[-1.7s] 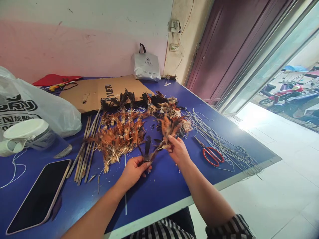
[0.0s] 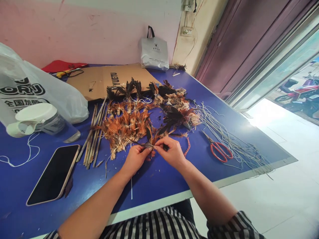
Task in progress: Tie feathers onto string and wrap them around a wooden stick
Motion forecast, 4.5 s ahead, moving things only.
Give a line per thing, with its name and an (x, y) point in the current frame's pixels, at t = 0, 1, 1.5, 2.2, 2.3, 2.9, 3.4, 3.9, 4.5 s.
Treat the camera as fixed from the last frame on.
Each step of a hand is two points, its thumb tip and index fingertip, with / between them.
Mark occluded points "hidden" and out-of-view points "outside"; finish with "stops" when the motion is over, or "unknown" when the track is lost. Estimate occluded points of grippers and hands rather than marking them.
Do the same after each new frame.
black and orange feather bunch: (149, 139) (142, 130) (143, 130) (145, 130) (145, 130) (147, 130) (143, 129) (148, 136) (143, 131)
left hand: (154, 148)/(155, 151) (144, 141)/(146, 139) (147, 144)/(148, 142) (150, 145)/(153, 143) (150, 145)/(153, 143) (153, 148)/(157, 145) (149, 144)/(151, 140) (154, 150)/(156, 149) (149, 145)/(151, 144)
right hand: (156, 146)/(156, 146) (152, 153)/(151, 152) (150, 155)/(151, 153) (151, 150)/(151, 150) (152, 148)/(151, 151) (152, 151)/(153, 153) (155, 146)/(154, 146) (171, 137)/(168, 139) (156, 145)/(156, 142)

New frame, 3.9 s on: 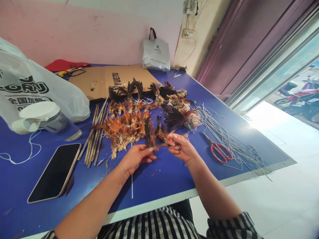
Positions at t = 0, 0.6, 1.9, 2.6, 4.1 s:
black and orange feather bunch: (150, 135) (144, 131) (141, 129) (146, 133) (148, 135)
left hand: (155, 149)/(157, 149) (150, 145)/(152, 143) (148, 143)/(149, 142) (153, 148)/(155, 147) (154, 147)/(154, 147)
right hand: (172, 136)/(169, 139) (157, 145)/(157, 142) (170, 140)/(170, 141) (163, 143)/(164, 145) (157, 148)/(158, 149)

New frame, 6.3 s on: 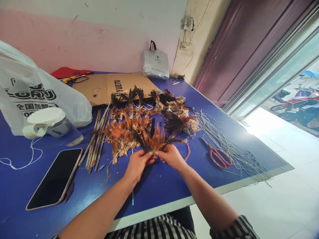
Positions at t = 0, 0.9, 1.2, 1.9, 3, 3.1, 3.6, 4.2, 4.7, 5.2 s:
black and orange feather bunch: (149, 141) (142, 135) (145, 136) (149, 137) (151, 138) (152, 138) (150, 139) (155, 141) (151, 139) (146, 136)
small brown feather tuft: (159, 141) (168, 136) (166, 130) (169, 132) stops
left hand: (155, 152)/(155, 151) (148, 146)/(148, 147) (150, 148)/(151, 148) (153, 149)/(154, 148) (153, 150)/(155, 149) (153, 150)/(155, 148) (153, 151)/(151, 154) (152, 152)/(154, 154) (153, 152)/(154, 155) (151, 149)/(154, 150)
right hand: (155, 152)/(157, 154) (168, 142)/(169, 143) (169, 136)/(171, 134) (152, 147)/(152, 146) (153, 148)/(153, 149) (153, 148)/(154, 150) (149, 152)/(152, 147) (153, 149)/(150, 146) (153, 150)/(153, 146) (151, 153)/(152, 137)

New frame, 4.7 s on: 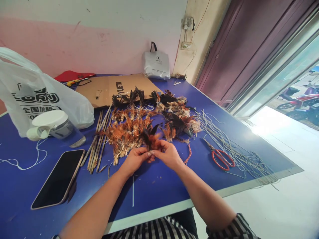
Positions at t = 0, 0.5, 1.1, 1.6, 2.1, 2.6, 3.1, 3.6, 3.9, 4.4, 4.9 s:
black and orange feather bunch: (151, 140) (146, 137) (149, 140) (153, 139) (148, 137) (149, 138) (149, 139) (149, 139) (158, 139) (175, 137) (170, 135)
red and white twisted string: (190, 153) (190, 153) (190, 153) (190, 153) (190, 155) (190, 156) (188, 159) (186, 153) (184, 153) stops
left hand: (153, 153)/(154, 157) (151, 150)/(154, 152) (154, 154)/(156, 157) (156, 156)/(157, 161) (153, 152)/(155, 153) (155, 154)/(156, 155) (154, 154)/(156, 155) (155, 154)/(157, 156) (164, 154)/(167, 154) (180, 150)/(181, 150) (177, 148)/(178, 148)
right hand: (152, 152)/(153, 147) (151, 154)/(152, 138) (152, 154)/(152, 150) (153, 152)/(156, 153) (190, 145)/(189, 147) (190, 164)/(186, 165) (191, 154)/(189, 156) (194, 152)/(191, 153) (190, 153)/(189, 154) (188, 152)/(187, 152) (190, 147)/(190, 149)

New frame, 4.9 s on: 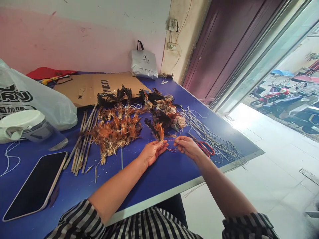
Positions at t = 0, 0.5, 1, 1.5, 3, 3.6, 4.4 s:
black and orange feather bunch: (158, 130) (158, 131) (153, 128) (157, 130) (153, 129) (126, 132) (127, 136)
red and white twisted string: (170, 148) (170, 147) (165, 147) (168, 148) (169, 149) (177, 145) (167, 145)
left hand: (164, 143)/(165, 142) (163, 143)/(164, 144) (160, 140)/(161, 140) (163, 143)/(164, 143) (158, 139)/(159, 139) (133, 147)/(136, 147) (133, 154)/(136, 152)
right hand: (175, 140)/(176, 142) (173, 141)/(172, 142) (168, 147)/(168, 149) (168, 146)/(170, 150) (185, 133)/(185, 133) (183, 146)/(182, 145) (135, 149)/(133, 149)

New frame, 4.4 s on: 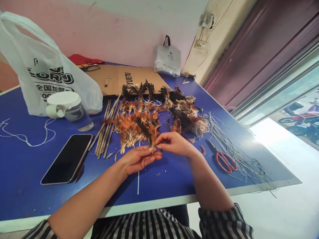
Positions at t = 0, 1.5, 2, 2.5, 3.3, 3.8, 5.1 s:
black and orange feather bunch: (150, 132) (156, 161) (154, 128) (154, 131) (149, 127) (149, 128) (153, 134)
left hand: (154, 150)/(157, 150) (159, 163)/(154, 171) (152, 144)/(153, 147) (149, 144)/(148, 150) (149, 145)/(152, 144) (149, 147)/(151, 145) (148, 148)/(149, 145)
right hand: (158, 147)/(155, 146) (155, 156)/(156, 157) (154, 143)/(152, 144) (151, 147)/(150, 151) (153, 142)/(154, 143) (154, 140)/(156, 142) (150, 154)/(143, 151)

